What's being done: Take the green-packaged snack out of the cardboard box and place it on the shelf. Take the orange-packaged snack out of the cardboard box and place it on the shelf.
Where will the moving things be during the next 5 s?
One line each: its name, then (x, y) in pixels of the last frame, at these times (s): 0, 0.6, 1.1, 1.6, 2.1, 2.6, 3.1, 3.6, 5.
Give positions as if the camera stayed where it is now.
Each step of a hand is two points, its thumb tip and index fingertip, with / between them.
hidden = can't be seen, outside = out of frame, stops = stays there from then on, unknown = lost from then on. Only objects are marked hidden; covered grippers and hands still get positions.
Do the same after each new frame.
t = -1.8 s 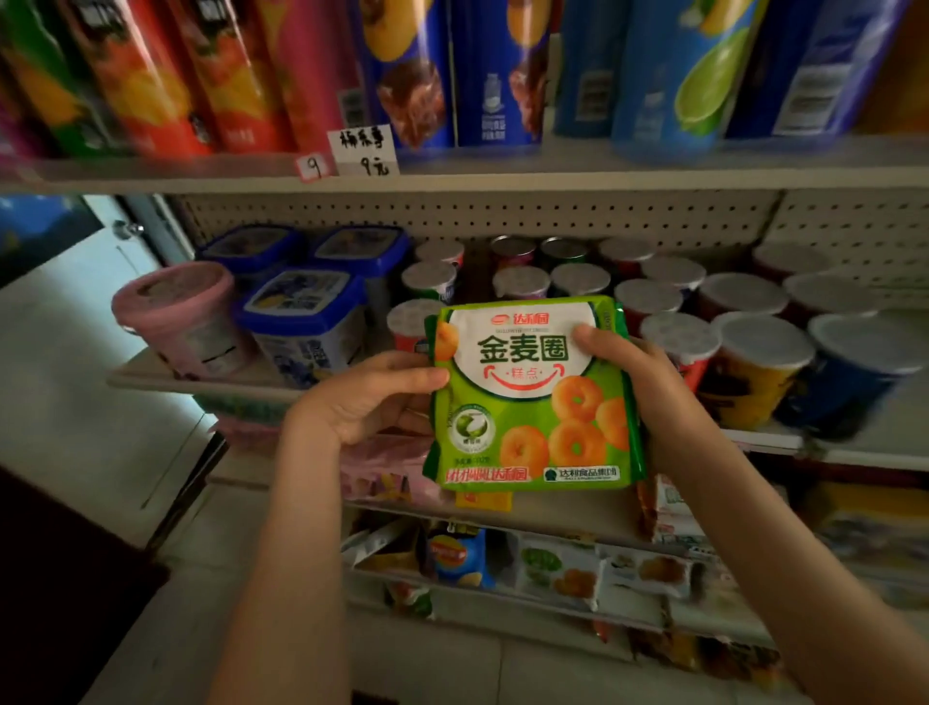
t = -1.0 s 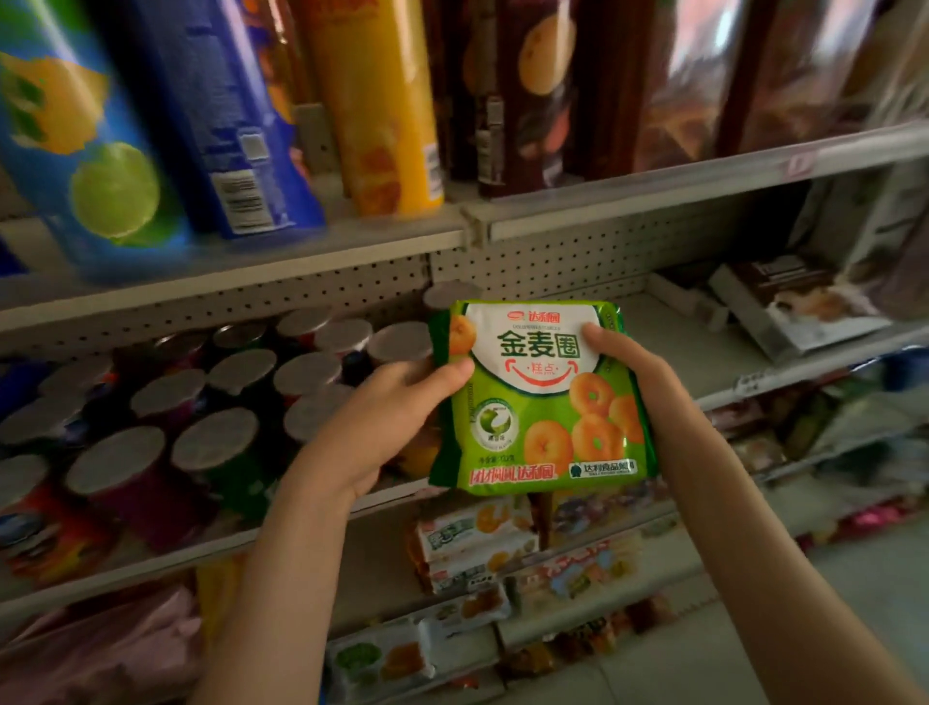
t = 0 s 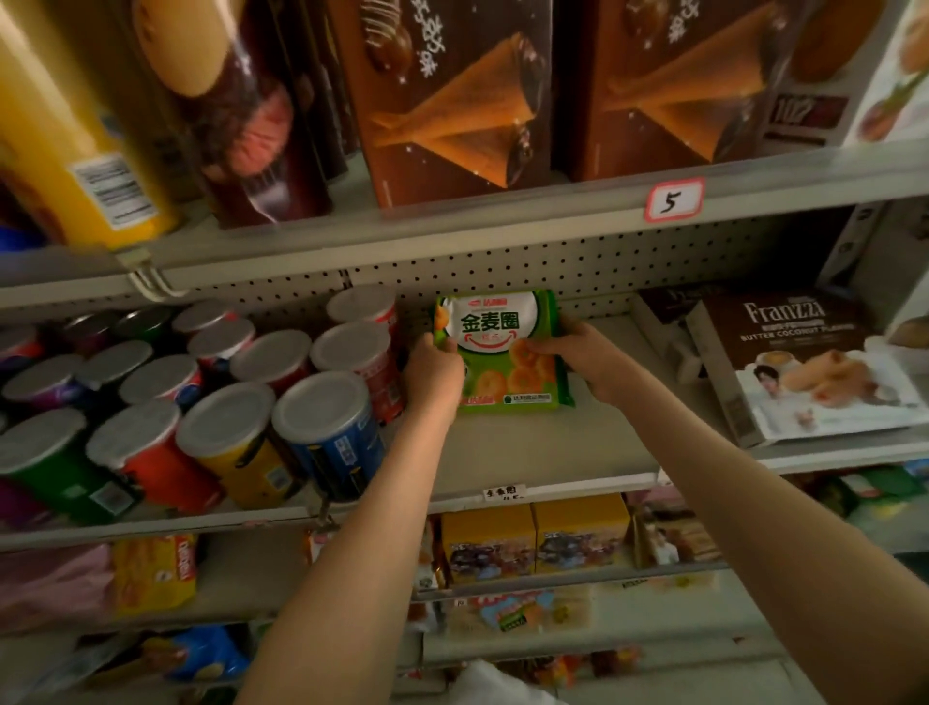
green ring-cake snack pack: (501, 350) (492, 312) (486, 307) stops
left hand: (446, 336)/(446, 345) (440, 321)/(447, 305) (458, 322)/(432, 284) (340, 483)/(347, 465) outside outside outside outside outside
right hand: (524, 346)/(525, 324) (516, 322)/(525, 274) (512, 331)/(547, 292) (353, 473)/(333, 441) outside outside outside outside outside

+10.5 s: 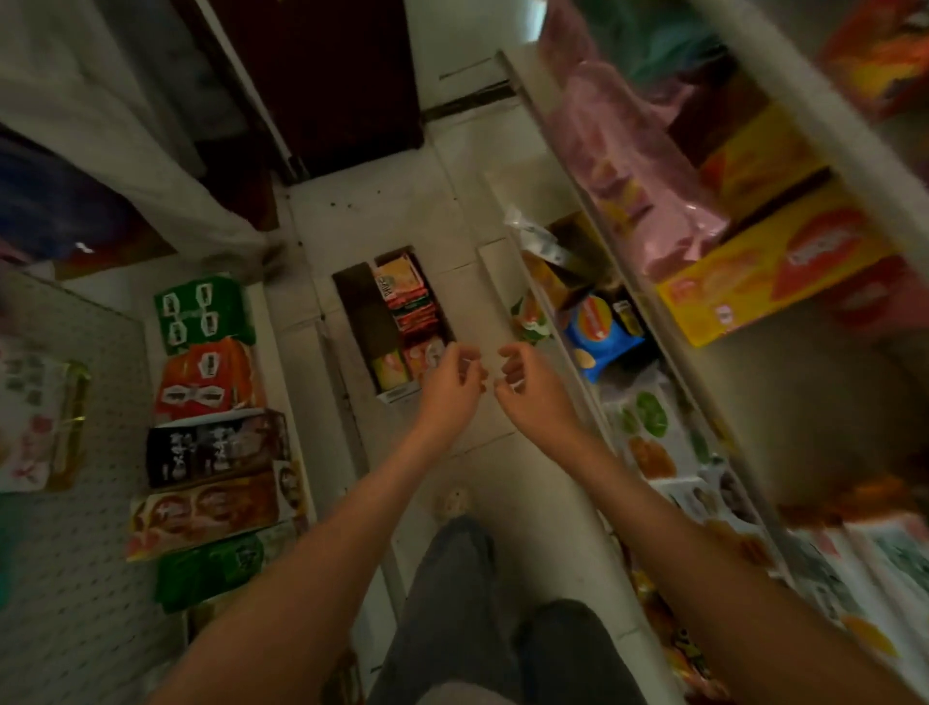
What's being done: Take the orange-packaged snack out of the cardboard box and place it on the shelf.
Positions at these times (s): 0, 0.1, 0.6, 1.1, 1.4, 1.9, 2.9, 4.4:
orange ring-cake snack pack: (424, 358) (424, 358) (424, 358) (423, 355) (423, 358) (412, 340) (449, 244) hidden
left hand: (474, 361)/(480, 356) (445, 341)/(447, 338) (400, 338)/(396, 338) (413, 349)/(410, 349) (415, 345)/(407, 343) (409, 334)/(403, 326) (446, 244)/(457, 215) unknown
right hand: (495, 376)/(499, 350) (479, 356)/(483, 335) (422, 329)/(426, 322) (411, 367)/(437, 350) (419, 361)/(445, 353) (414, 344)/(426, 344) (447, 249)/(458, 215) unknown

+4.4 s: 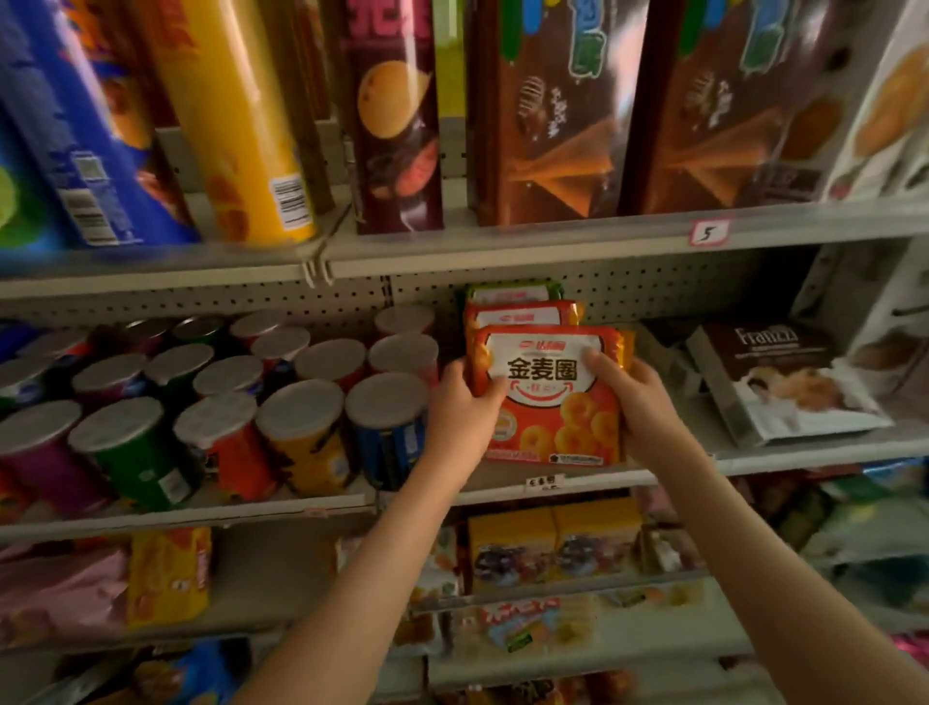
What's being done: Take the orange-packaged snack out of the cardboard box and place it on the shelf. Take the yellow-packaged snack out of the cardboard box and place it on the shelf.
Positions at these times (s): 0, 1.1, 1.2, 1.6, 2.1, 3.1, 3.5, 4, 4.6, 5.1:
orange ring-cake snack pack: (549, 395) (535, 378) (534, 378) (528, 377) (527, 374) hidden hidden hidden hidden hidden
left hand: (506, 368)/(490, 363) (494, 361)/(476, 359) (503, 360)/(472, 354) (502, 369)/(482, 354) (517, 378)/(464, 329) outside outside outside outside outside
right hand: (582, 352)/(580, 351) (555, 367)/(563, 343) (554, 368)/(560, 344) (544, 369)/(541, 349) (548, 365)/(583, 323) outside outside outside outside outside

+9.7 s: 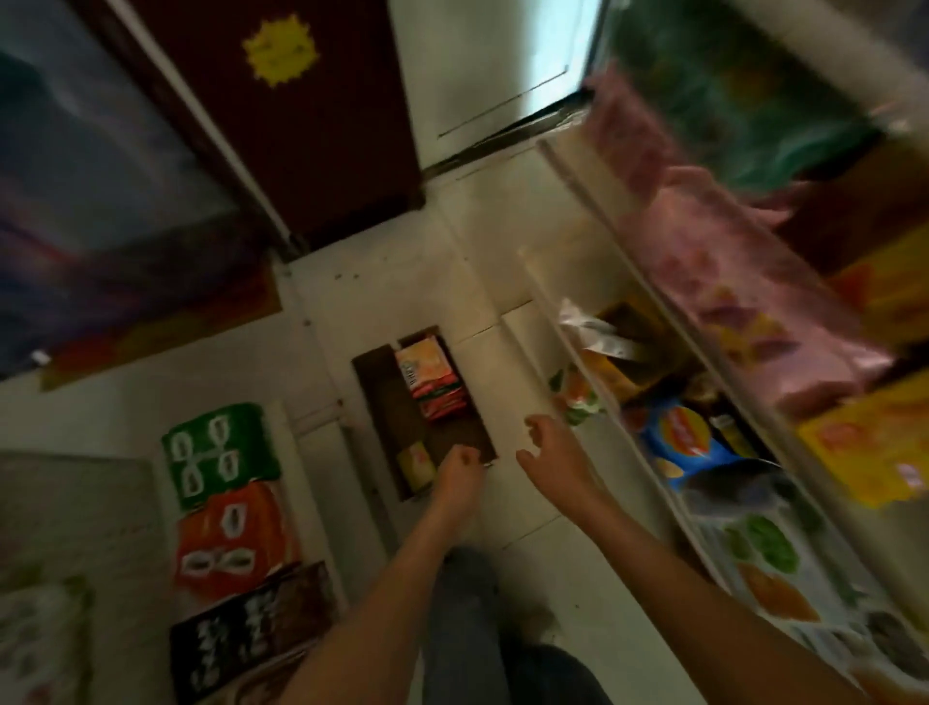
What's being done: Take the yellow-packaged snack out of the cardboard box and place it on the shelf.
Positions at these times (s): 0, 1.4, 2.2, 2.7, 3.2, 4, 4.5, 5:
yellow-green Nabati wafer pack: (417, 465) (413, 450) (426, 441) (431, 396) (502, 364) outside outside outside
blue Nabati wafer pack: hidden hidden (407, 448) (409, 396) (466, 358) outside outside outside
left hand: (473, 461)/(479, 456) (416, 462)/(404, 466) (418, 445)/(416, 451) (410, 393)/(423, 406) (466, 333)/(484, 351) outside outside/(903, 526) outside
right hand: (519, 452)/(526, 420) (412, 460)/(417, 461) (422, 446)/(423, 442) (428, 404)/(429, 397) (503, 363)/(522, 345) outside outside outside

